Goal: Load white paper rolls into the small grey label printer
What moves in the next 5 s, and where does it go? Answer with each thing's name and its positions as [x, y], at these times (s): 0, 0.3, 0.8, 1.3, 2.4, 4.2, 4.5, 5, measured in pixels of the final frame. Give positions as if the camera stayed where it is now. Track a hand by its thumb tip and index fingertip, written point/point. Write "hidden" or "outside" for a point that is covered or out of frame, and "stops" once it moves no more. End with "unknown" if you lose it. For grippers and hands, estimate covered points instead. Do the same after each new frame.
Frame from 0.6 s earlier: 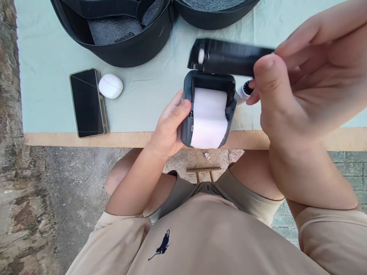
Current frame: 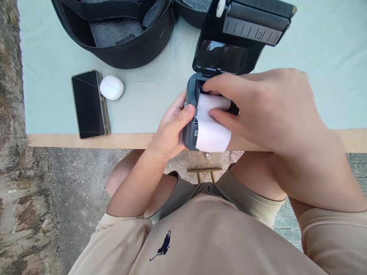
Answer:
white paper roll with narrow core: [214, 109] [330, 66] [308, 60] [295, 65] stops
white paper roll with wide black core: [250, 92] [250, 92] [250, 92] [250, 92] hidden [211, 114] [208, 132] [205, 141]
left hand: [194, 98]/[206, 93] [189, 99]/[205, 93] [191, 97]/[208, 92] [185, 96]/[203, 93] [186, 95]/[199, 92] [203, 135]/[198, 91] [203, 131]/[198, 96] [196, 113]/[203, 98]

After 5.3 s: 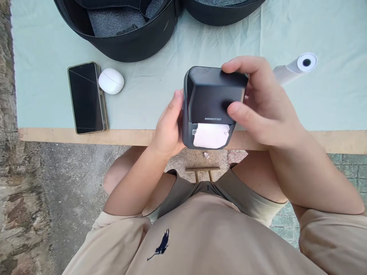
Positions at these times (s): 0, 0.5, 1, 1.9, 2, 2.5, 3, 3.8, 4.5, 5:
white paper roll with narrow core: [300, 66] [300, 66] [300, 66] [300, 66] [300, 66] [300, 66] [300, 66] [247, 85] [211, 98] [207, 108]
white paper roll with wide black core: [211, 135] [210, 132] [214, 105] [299, 67] [299, 65] [252, 89] [245, 93] stops
left hand: [178, 88]/[206, 92] [170, 85]/[200, 92] [194, 92]/[209, 88] [189, 91]/[204, 94] [183, 89]/[204, 95] [184, 89]/[205, 92] [185, 89]/[205, 93] [189, 91]/[205, 92] [194, 92]/[202, 88] [206, 109]/[200, 87]

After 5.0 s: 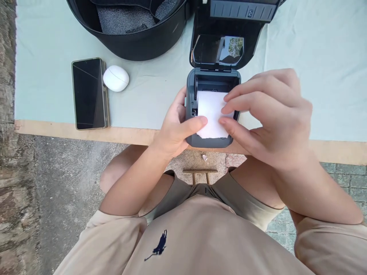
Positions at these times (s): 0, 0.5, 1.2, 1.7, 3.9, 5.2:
white paper roll with narrow core: [213, 111] [220, 114] [213, 139] [217, 136] [351, 55] [297, 82]
white paper roll with wide black core: [252, 99] [252, 99] [252, 99] [252, 99] [252, 99] [267, 95]
left hand: [213, 113]/[206, 90] [219, 125]/[211, 93] [207, 106]/[210, 92] [194, 90]/[211, 94] [200, 92]/[216, 89] [170, 87]/[209, 87]
right hand: [226, 120]/[227, 117] [266, 63]/[246, 44] [230, 121]/[228, 93] [234, 115]/[230, 96] [353, 55]/[328, 41] [250, 113]/[273, 71]

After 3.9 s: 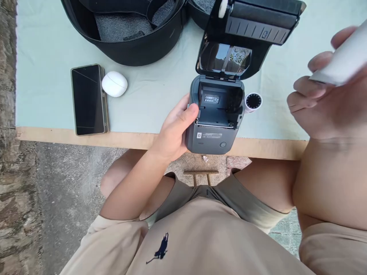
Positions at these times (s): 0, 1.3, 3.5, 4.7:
small grey label printer: [216, 112] [206, 105] [217, 106] [215, 113]
white paper roll with narrow core: [346, 59] [293, 86] stops
white paper roll with wide black core: [252, 102] [263, 99] [217, 123] [214, 142]
left hand: [197, 98]/[214, 94] [168, 93]/[206, 93] [213, 126]/[207, 95] [178, 93]/[207, 98]
right hand: [347, 59]/[323, 44] [247, 116]/[268, 75] [251, 95]/[234, 82] [234, 116]/[235, 70]

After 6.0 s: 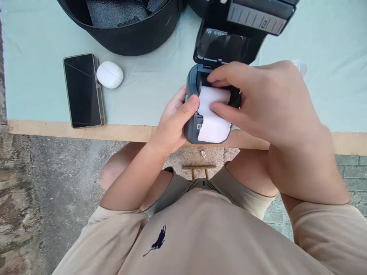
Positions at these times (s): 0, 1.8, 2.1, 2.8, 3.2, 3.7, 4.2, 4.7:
white paper roll with narrow core: [299, 69] [291, 73] hidden hidden [203, 95] [201, 103] [214, 108] [214, 127]
white paper roll with wide black core: [214, 105] hidden [335, 54] stops
left hand: [196, 91]/[210, 84] [196, 89]/[212, 81] [197, 93]/[211, 83] [199, 92]/[210, 90] [196, 98]/[198, 87] [205, 106]/[200, 87] [209, 124]/[204, 87] [213, 127]/[206, 91]
right hand: [218, 103]/[211, 84] [257, 92]/[276, 51] [233, 109]/[226, 83] [224, 94]/[215, 86] [202, 122]/[201, 120] [217, 118]/[225, 73] unknown

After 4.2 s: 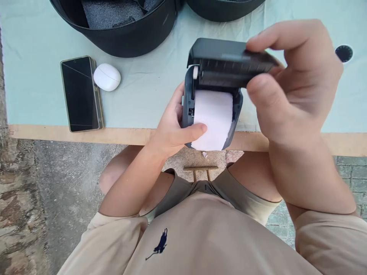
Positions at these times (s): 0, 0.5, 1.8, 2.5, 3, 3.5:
white paper roll with narrow core: [213, 113] [213, 133] [207, 136] [214, 107] [219, 108] [297, 63]
left hand: [209, 128]/[203, 88] [213, 131]/[205, 92] [173, 88]/[197, 94] [194, 93]/[208, 87] [202, 96]/[212, 92] [188, 92]/[205, 95]

